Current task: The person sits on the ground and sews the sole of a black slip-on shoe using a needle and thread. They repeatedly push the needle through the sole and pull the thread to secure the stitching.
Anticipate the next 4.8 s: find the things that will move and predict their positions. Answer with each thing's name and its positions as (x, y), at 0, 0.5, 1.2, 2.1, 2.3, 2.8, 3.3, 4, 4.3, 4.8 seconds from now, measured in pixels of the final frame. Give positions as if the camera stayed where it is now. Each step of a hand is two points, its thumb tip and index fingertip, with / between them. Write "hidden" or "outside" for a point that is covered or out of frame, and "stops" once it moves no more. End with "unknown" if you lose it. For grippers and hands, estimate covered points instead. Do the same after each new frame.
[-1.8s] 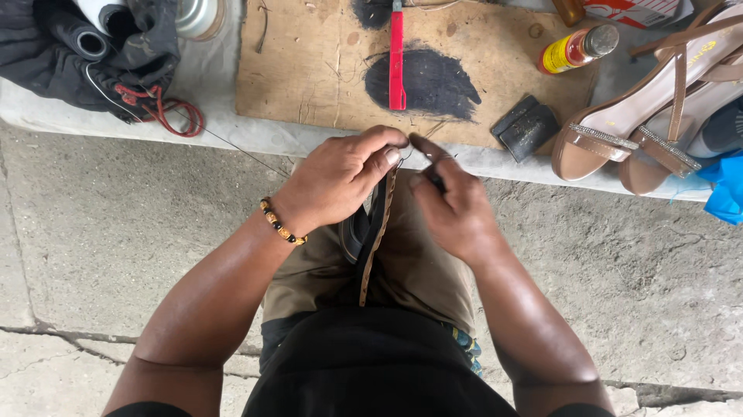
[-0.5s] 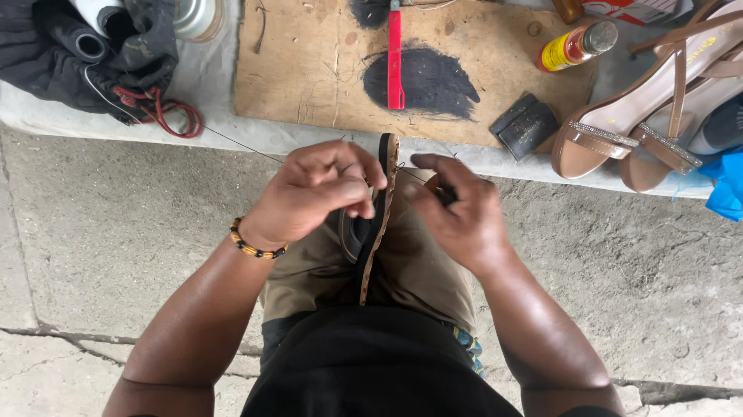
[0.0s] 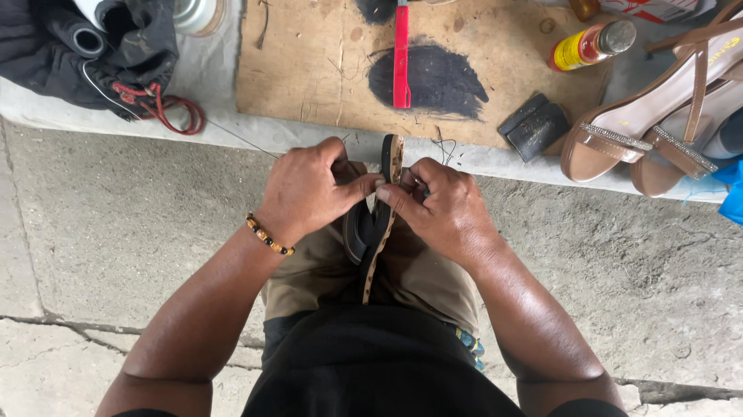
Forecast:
sewing awl with dark red handle: (418, 188) (516, 202) (434, 192) (441, 184) (437, 179) (422, 179) (420, 176) (437, 172) (454, 198) (434, 180)
left hand: (378, 179)/(339, 173) (349, 166)/(331, 136) (385, 197)/(370, 168) (415, 197)/(406, 170) (394, 187)/(398, 158) (388, 179)/(387, 160) (370, 196)/(380, 189) (383, 186)/(383, 145) (385, 190)/(377, 143) (352, 178)/(350, 185)
right hand: (385, 183)/(404, 187) (504, 198)/(495, 180) (419, 197)/(416, 171) (431, 185)/(428, 175) (427, 191)/(425, 175) (416, 187)/(418, 180) (412, 185)/(414, 176) (404, 189)/(443, 177) (463, 181)/(437, 181) (425, 184)/(421, 166)

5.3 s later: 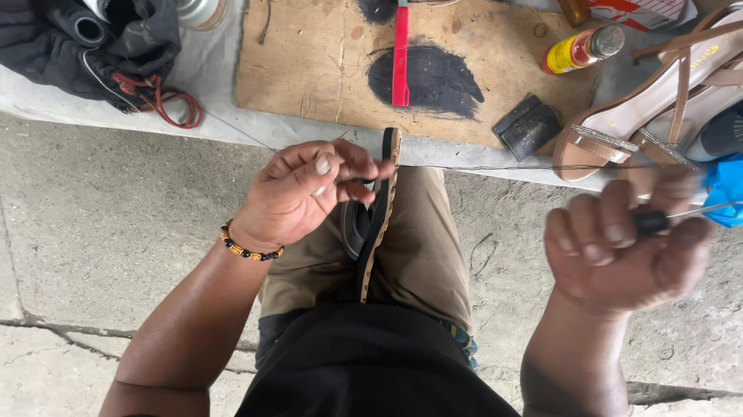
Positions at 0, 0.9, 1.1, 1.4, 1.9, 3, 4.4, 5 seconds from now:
sewing awl with dark red handle: (652, 220) (432, 187) (442, 193) (426, 201) (431, 198) (445, 195) (421, 183) (424, 189)
left hand: (334, 160)/(348, 176) (380, 183)/(352, 166) (393, 208)/(371, 172) (381, 202)/(366, 170) (386, 202)/(372, 171) (409, 204)/(394, 176) (381, 197)/(384, 179) (390, 201)/(384, 153)
right hand: (664, 226)/(636, 212) (412, 180)/(419, 191) (435, 194)/(423, 179) (412, 201)/(405, 178) (422, 202)/(421, 187) (432, 194)/(440, 190) (407, 197)/(422, 186) (404, 199)/(420, 187)

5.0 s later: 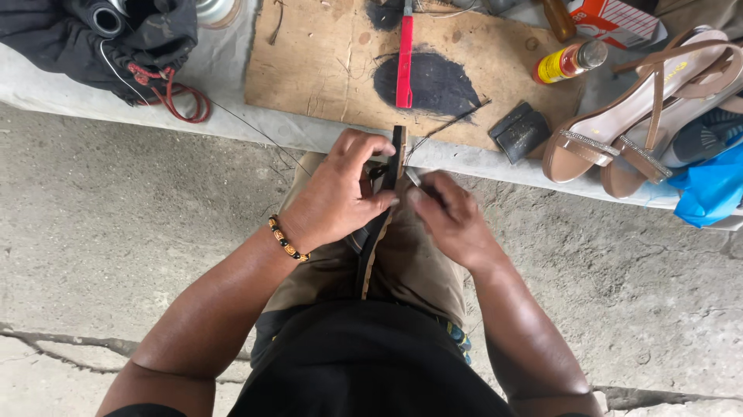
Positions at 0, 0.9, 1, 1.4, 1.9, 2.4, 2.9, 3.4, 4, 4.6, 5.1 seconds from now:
sewing awl with dark red handle: (425, 188) (557, 222) (622, 222) (418, 189) (421, 192) (423, 195) (425, 199) (454, 199) (431, 195) stops
left hand: (395, 196)/(391, 150) (384, 192)/(384, 146) (391, 194)/(385, 152) (401, 163)/(410, 139) (357, 179)/(347, 182) (374, 177)/(367, 160) (381, 181)/(357, 167) (363, 174)/(346, 147) (382, 201)/(367, 173) (391, 196)/(380, 172) (413, 203)/(400, 178)
right hand: (406, 197)/(421, 186) (561, 220)/(532, 208) (639, 223)/(600, 199) (408, 179)/(404, 195) (394, 204)/(403, 217) (400, 191)/(412, 211) (403, 187)/(416, 209) (457, 201)/(445, 181) (418, 199)/(419, 183) (423, 194)/(425, 186) (418, 192)/(422, 188)

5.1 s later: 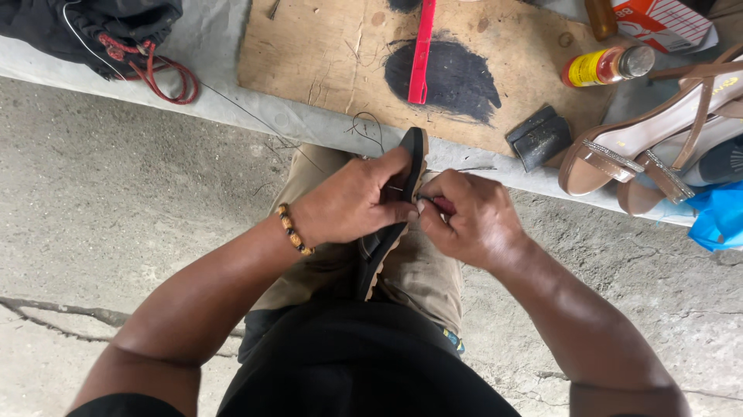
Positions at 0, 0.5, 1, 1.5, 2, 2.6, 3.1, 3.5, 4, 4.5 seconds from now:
sewing awl with dark red handle: (435, 205) (429, 191) (423, 189) (421, 191) (446, 197) (438, 210) (437, 208) (440, 200) (514, 218) (430, 196)
black sewing thread: (267, 126) (257, 133) (251, 133) (251, 138) (261, 136) (262, 137) (260, 133) (260, 132) (259, 139) (256, 129)
left hand: (419, 212)/(407, 184) (387, 182)/(390, 165) (387, 189)/(388, 172) (376, 187)/(385, 181) (379, 191)/(380, 179) (390, 200)/(380, 162) (389, 200)/(385, 163) (383, 190)/(392, 161) (383, 208)/(356, 213) (383, 204)/(371, 194)
right hand: (425, 199)/(430, 195) (424, 201)/(428, 180) (420, 198)/(425, 189) (416, 200)/(418, 190) (403, 199)/(446, 203) (427, 215)/(425, 196) (442, 204)/(424, 198) (429, 203)/(427, 188) (516, 215)/(503, 243) (411, 192)/(414, 194)

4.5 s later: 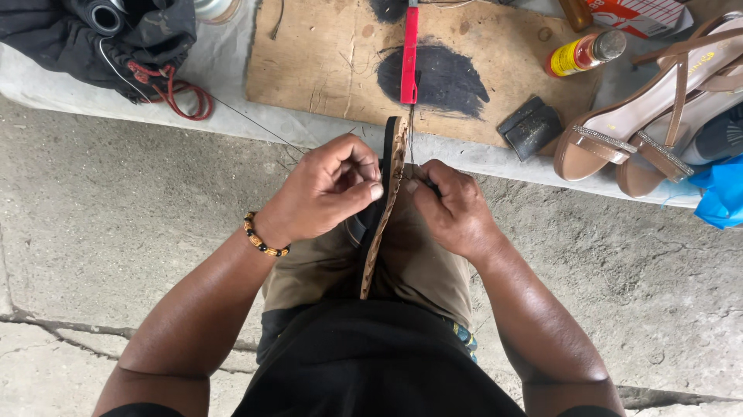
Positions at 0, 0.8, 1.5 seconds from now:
sewing awl with dark red handle: (430, 185) (444, 183) (432, 205)
left hand: (381, 189)/(370, 181) (379, 186)/(365, 164) (386, 200)/(372, 172)
right hand: (412, 183)/(415, 185) (427, 180)/(422, 175) (420, 210)/(422, 193)

